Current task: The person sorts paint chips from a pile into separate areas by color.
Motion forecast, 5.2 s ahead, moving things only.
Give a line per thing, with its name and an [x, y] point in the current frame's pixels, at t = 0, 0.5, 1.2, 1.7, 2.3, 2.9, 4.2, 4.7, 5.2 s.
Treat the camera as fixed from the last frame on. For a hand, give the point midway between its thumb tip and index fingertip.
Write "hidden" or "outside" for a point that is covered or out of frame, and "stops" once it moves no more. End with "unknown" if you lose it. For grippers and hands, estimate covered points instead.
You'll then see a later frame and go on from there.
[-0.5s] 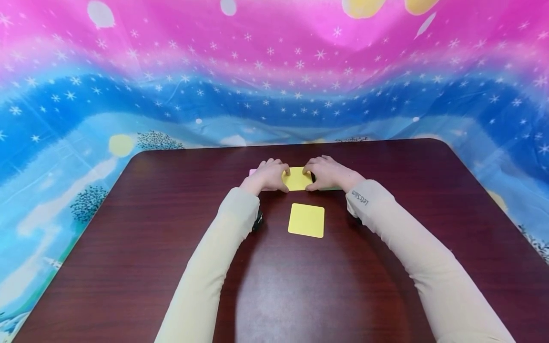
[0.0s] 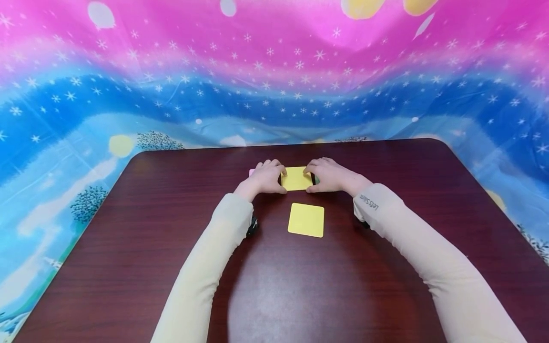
yellow paint chip: [306, 220] [306, 220] [306, 220] [306, 220] [307, 221] [307, 222] [301, 203] [299, 191] [298, 181]
left hand: [289, 183] [288, 191] [292, 205] [298, 217] [302, 223] [302, 223] [294, 206] [293, 192] [291, 184]
right hand: [308, 182] [306, 192] [311, 210] [315, 222] [318, 224] [319, 224] [312, 204] [309, 192] [306, 182]

